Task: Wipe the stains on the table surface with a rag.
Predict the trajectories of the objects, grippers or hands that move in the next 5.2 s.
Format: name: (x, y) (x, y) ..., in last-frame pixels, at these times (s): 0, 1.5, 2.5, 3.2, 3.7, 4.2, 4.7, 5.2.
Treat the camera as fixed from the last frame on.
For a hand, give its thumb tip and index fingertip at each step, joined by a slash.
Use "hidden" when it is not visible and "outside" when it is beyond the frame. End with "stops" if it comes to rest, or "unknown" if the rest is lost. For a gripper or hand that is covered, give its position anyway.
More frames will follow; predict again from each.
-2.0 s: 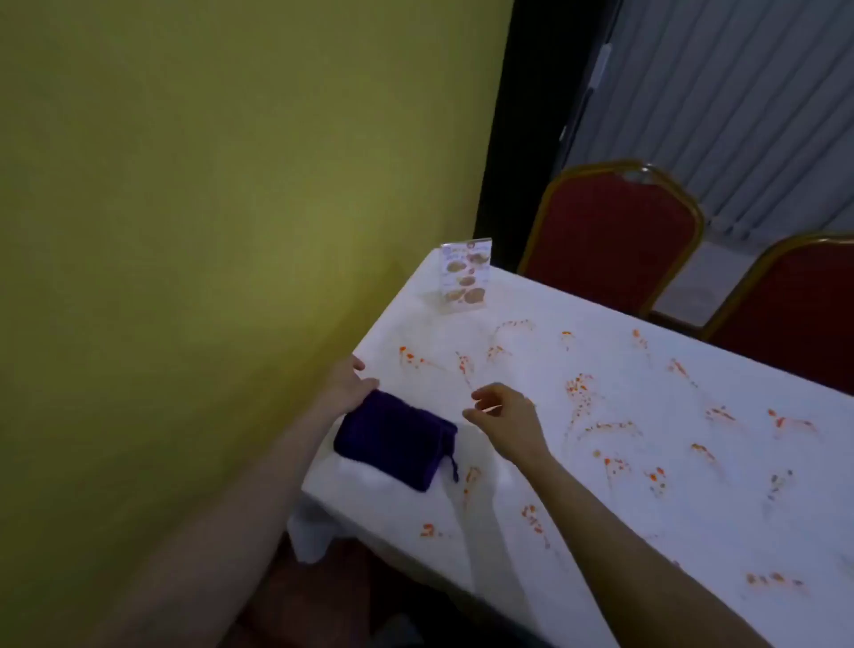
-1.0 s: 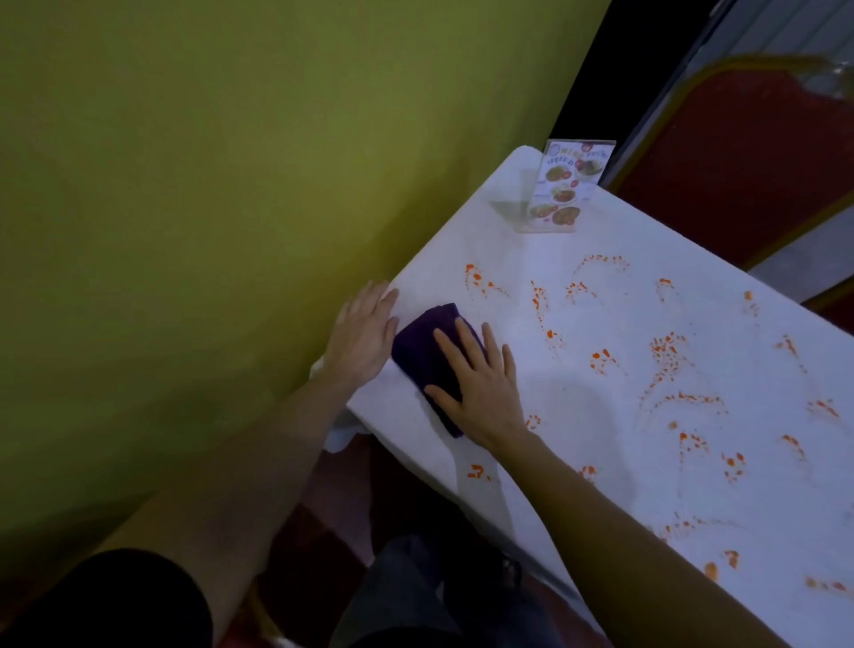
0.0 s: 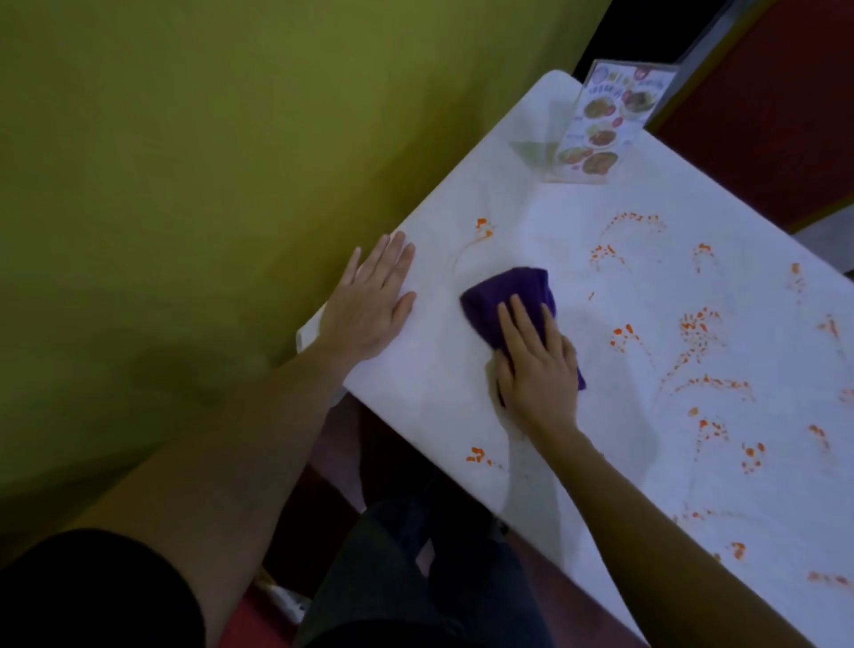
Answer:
purple rag: (520, 325) (543, 327) (554, 266) (688, 323) (635, 342) (647, 256) (752, 294) (638, 289)
left hand: (408, 290)/(403, 246) (405, 289)/(404, 244) (419, 293)/(418, 249) (526, 266)/(524, 221) stops
right hand: (502, 355)/(505, 313) (526, 355)/(525, 314) (530, 277)/(543, 239) (667, 324)/(691, 293) (618, 358)/(626, 322) (622, 263)/(637, 231) (733, 285)/(763, 264) (619, 306)/(625, 268)

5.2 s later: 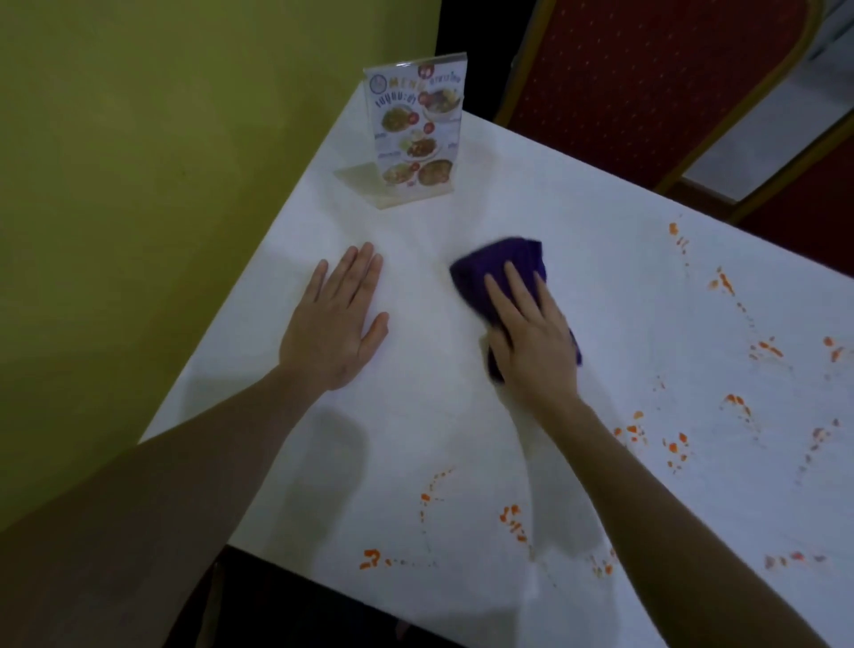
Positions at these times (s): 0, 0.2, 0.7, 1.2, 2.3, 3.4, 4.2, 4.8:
purple rag: (514, 301) (598, 292) (478, 338) (517, 277) (463, 488) (572, 491) (383, 519) (429, 492)
left hand: (382, 310)/(370, 257) (382, 309)/(370, 256) (381, 311)/(371, 258) (381, 311)/(371, 259) (314, 455)/(304, 392) (277, 476)/(264, 414) stops
right hand: (495, 328)/(491, 283) (582, 307)/(592, 264) (461, 367)/(449, 323) (492, 294)/(497, 252) (439, 528)/(440, 469) (538, 499)/(552, 450) (368, 565)/(350, 513) (408, 530)/(396, 472)

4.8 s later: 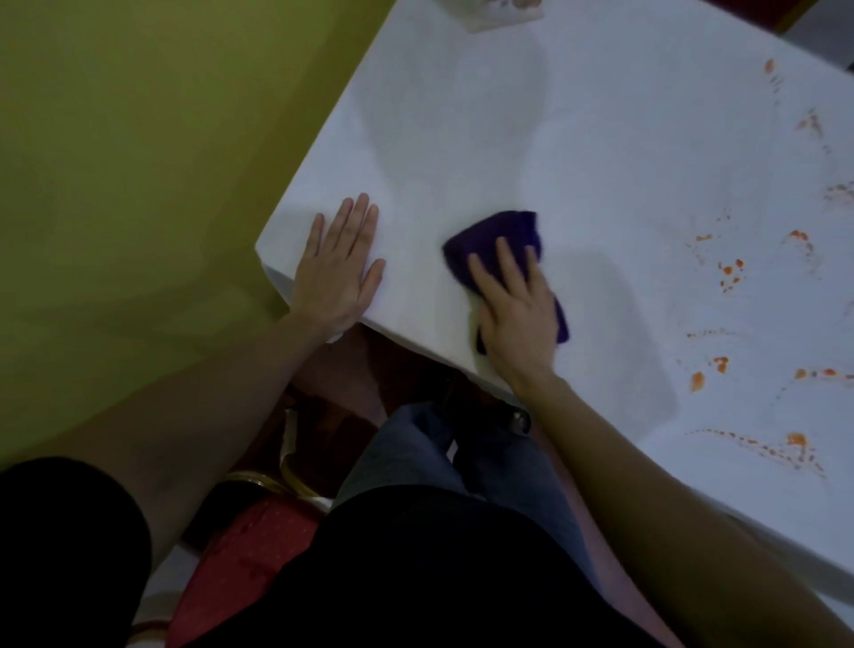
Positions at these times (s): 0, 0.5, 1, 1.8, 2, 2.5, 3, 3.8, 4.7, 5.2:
purple rag: (504, 274) (599, 348) (519, 338) (607, 378) (699, 434) (763, 364) (836, 441) (845, 389) (749, 352) (841, 373)
left hand: (377, 258)/(368, 208) (377, 257)/(367, 207) (377, 258)/(368, 209) (531, 278)/(543, 230) (592, 289)/(605, 242) (614, 301)/(625, 249) (619, 300)/(627, 248) (621, 327)/(624, 273) (620, 328)/(625, 274) (600, 247)/(599, 196)
right hand: (485, 301)/(477, 259) (585, 370)/(575, 332) (499, 367)/(500, 325) (574, 399)/(599, 356) (671, 450)/(699, 412) (733, 363)/(762, 330) (812, 447)/(840, 412) (817, 384)/(847, 350) (720, 361)/(740, 321) (818, 380)/(843, 340)

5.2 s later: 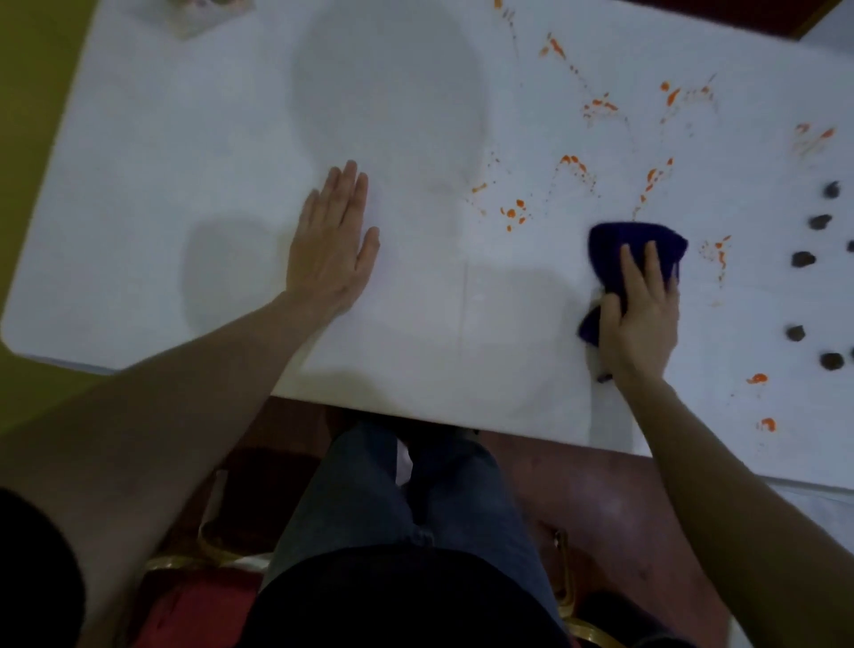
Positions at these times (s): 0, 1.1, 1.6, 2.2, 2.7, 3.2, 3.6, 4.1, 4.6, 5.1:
purple rag: (632, 281) (467, 176) (566, 183) (580, 240) (469, 264) (634, 115) (531, 181) (542, 46) (624, 88) (518, 100)
left hand: (370, 227)/(355, 176) (360, 214)/(338, 161) (359, 213)/(338, 161) (357, 214)/(336, 162) (349, 211)/(336, 160) (403, 110)/(387, 62) stops
right hand: (615, 294)/(628, 249) (451, 199)/(446, 158) (548, 198)/(558, 156) (563, 258)/(575, 214) (455, 288)/(456, 244) (611, 125)/(637, 89) (523, 212)/(514, 168) (523, 54)/(529, 11) (612, 100)/(618, 60) (510, 120)/(501, 77)

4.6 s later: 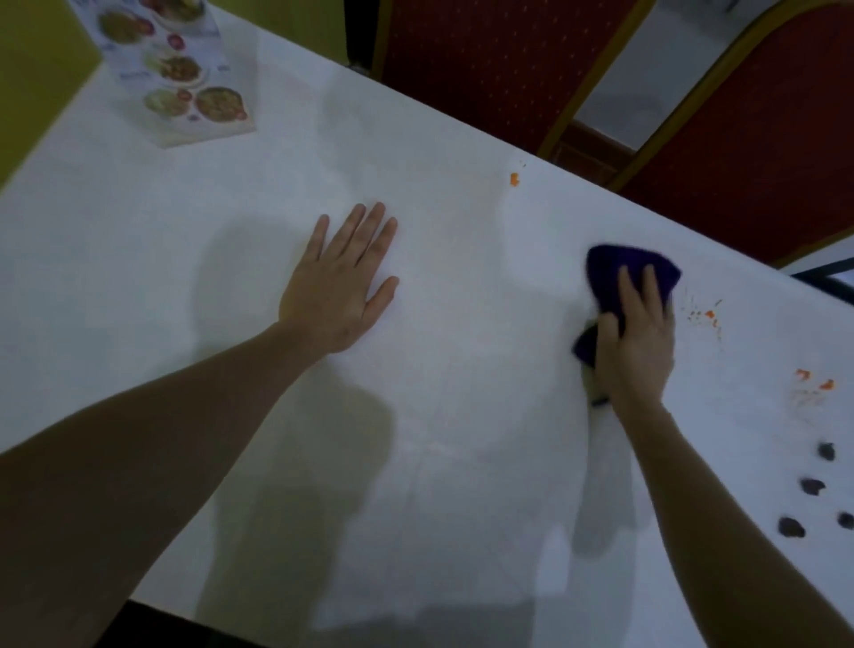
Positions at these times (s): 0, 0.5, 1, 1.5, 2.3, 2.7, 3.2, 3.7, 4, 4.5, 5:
purple rag: (627, 305) (512, 298) (543, 188) (593, 295) (589, 293) (409, 345) (536, 356) (519, 598) outside outside outside
left hand: (391, 275)/(385, 221) (391, 276)/(385, 220) (391, 276)/(385, 220) (391, 274)/(384, 219) (344, 299)/(339, 244) (317, 360)/(311, 298) (315, 360)/(312, 297) (430, 429)/(439, 365) (562, 505)/(565, 437) (577, 512)/(578, 445) (578, 512)/(581, 448)
right hand: (612, 315)/(626, 273) (500, 317)/(499, 269) (526, 192)/(537, 150) (580, 308)/(586, 262) (569, 300)/(591, 260) (387, 374)/(389, 320) (507, 359)/(534, 320) (488, 625)/(508, 563) outside outside outside/(650, 630)

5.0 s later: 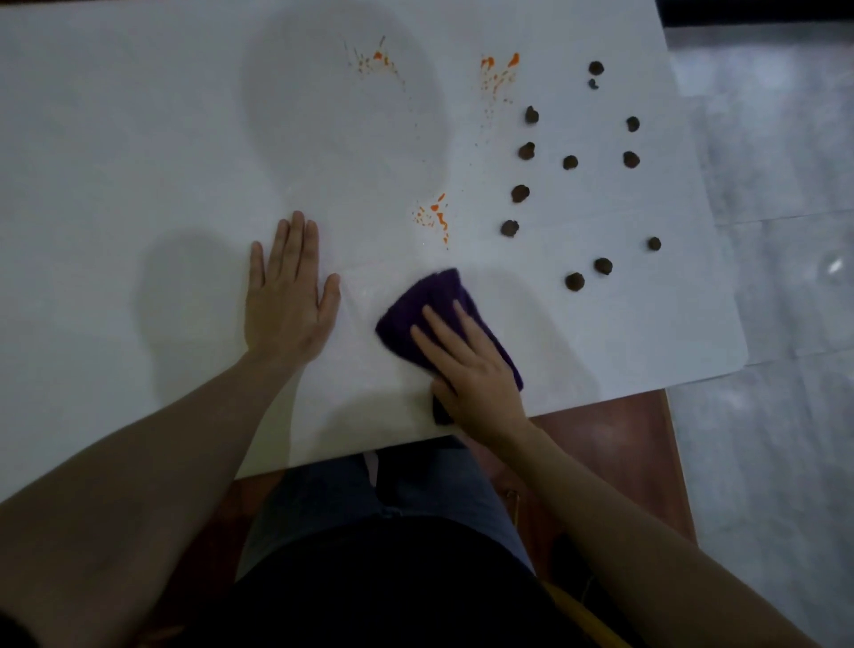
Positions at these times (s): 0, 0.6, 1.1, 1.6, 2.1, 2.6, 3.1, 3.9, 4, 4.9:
purple rag: (444, 339) (448, 336) (430, 199) (460, 164) (431, 186) (404, 131) (465, 45) (422, 29) (398, 71) (444, 92)
left hand: (329, 276)/(303, 225) (324, 270)/(303, 221) (283, 214)/(252, 164) (286, 212)/(254, 164) (262, 162)/(246, 121) (285, 128)/(253, 80) stops
right hand: (438, 368)/(423, 325) (444, 365)/(425, 324) (410, 212)/(418, 169) (445, 174)/(452, 131) (425, 208)/(421, 163) (391, 147)/(390, 104) (443, 43)/(464, 10) (403, 32)/outside (386, 87)/(385, 45) (440, 111)/(431, 69)

